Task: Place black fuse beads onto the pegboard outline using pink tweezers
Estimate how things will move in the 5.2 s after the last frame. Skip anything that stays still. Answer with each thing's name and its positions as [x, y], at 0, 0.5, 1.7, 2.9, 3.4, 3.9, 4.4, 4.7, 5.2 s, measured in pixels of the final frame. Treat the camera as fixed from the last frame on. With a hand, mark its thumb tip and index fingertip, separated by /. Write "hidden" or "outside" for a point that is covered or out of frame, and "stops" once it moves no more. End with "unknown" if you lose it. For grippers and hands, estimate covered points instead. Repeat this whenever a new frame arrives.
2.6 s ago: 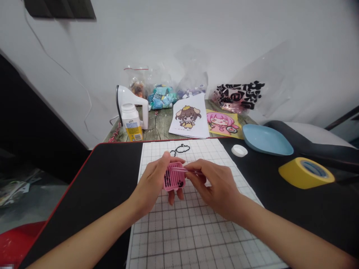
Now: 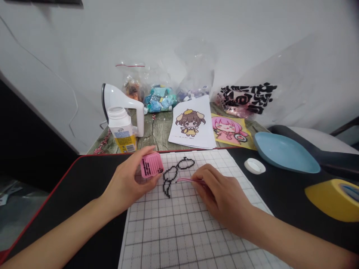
pink ridged bead tray: [151, 165] [153, 167] [152, 166] [168, 238] [163, 220] [156, 176] [151, 163] stops
pink tweezers: [191, 181] [199, 168] [192, 183] [215, 184] [216, 181] [213, 166] [192, 169] [190, 173] [188, 178]
left hand: [159, 172]/[155, 149] [159, 174]/[154, 148] [157, 172]/[153, 147] [174, 250]/[172, 200] [166, 233]/[165, 182] [161, 186]/[159, 149] [158, 169]/[151, 141] stops
right hand: [196, 181]/[194, 183] [200, 170]/[201, 173] [196, 183]/[194, 184] [216, 192]/[218, 189] [220, 193]/[224, 187] [214, 172]/[216, 171] [194, 171]/[197, 177] [194, 175]/[194, 179] [192, 179]/[192, 183]

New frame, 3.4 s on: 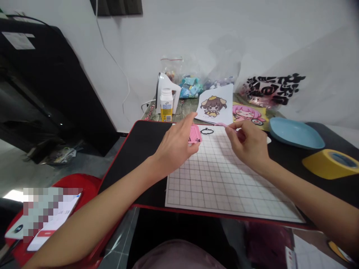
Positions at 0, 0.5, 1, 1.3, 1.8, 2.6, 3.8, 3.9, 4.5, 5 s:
pink ridged bead tray: [195, 134] [190, 121] [184, 120] stops
pink tweezers: [225, 126] [225, 121] [210, 126] [209, 129] [207, 132] [210, 129] [206, 133] stops
left hand: [195, 142]/[199, 116] [192, 128]/[194, 105] [188, 124]/[186, 106] [187, 125]/[186, 108] [187, 127]/[185, 110] stops
right hand: [226, 129]/[230, 132] [225, 123]/[227, 127] [212, 126]/[213, 131] [211, 129]/[211, 133] [210, 132]/[209, 136] [213, 129]/[212, 131] [208, 133]/[206, 135] stops

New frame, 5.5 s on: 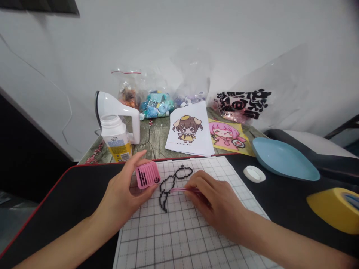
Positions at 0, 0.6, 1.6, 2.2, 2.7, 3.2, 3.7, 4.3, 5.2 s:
pink ridged bead tray: [148, 175] [148, 175] [148, 175] [148, 175] [148, 175] [149, 175] [149, 176] [149, 176] [154, 183]
left hand: [154, 181]/[146, 152] [154, 181]/[146, 152] [155, 181]/[147, 152] [154, 181]/[146, 152] [154, 181]/[146, 152] [155, 182]/[147, 152] [155, 182]/[147, 151] [155, 183]/[147, 152] [158, 191]/[152, 155]
right hand: [188, 189]/[188, 194] [187, 197]/[186, 198] [187, 194]/[186, 196] [188, 192]/[187, 197] [187, 192]/[186, 196] [188, 191]/[188, 196] [188, 191]/[187, 194] [187, 192]/[186, 193] [192, 190]/[185, 187]

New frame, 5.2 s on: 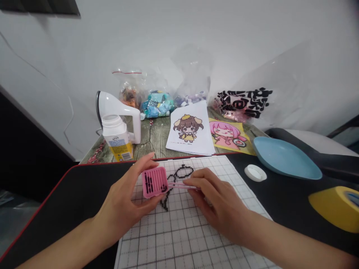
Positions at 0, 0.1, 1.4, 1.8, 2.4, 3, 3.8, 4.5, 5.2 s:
pink ridged bead tray: [155, 182] [155, 184] [144, 169] [146, 170] [158, 185] [159, 188] [151, 175] [155, 181] [158, 186]
pink tweezers: [183, 185] [183, 186] [185, 191] [185, 192] [185, 187] [183, 192] [185, 193] [185, 190] [183, 190]
left hand: [159, 190]/[153, 154] [160, 192]/[155, 156] [151, 176]/[138, 148] [153, 177]/[140, 148] [165, 197]/[153, 155] [167, 203]/[154, 156] [156, 182]/[143, 148] [161, 191]/[149, 152] [163, 198]/[155, 155]
right hand: [193, 189]/[185, 186] [193, 190]/[185, 187] [189, 192]/[187, 193] [188, 192]/[186, 192] [194, 191]/[186, 186] [191, 195]/[184, 192] [188, 194]/[187, 193] [192, 192]/[188, 190] [191, 192]/[185, 189]

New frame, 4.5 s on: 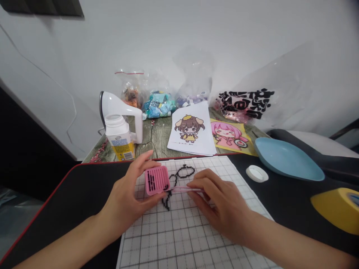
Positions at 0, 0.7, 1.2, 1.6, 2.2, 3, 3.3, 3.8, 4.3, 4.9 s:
pink ridged bead tray: [157, 180] [160, 185] [156, 179] [148, 170] [148, 170] [151, 173] [158, 183] [160, 185] [155, 176] [150, 171]
left hand: [163, 190]/[151, 151] [164, 197]/[157, 155] [161, 187]/[151, 151] [154, 178]/[143, 147] [154, 178]/[143, 147] [157, 180]/[145, 148] [163, 192]/[155, 153] [165, 197]/[156, 154] [160, 185]/[149, 149] [157, 179]/[143, 147]

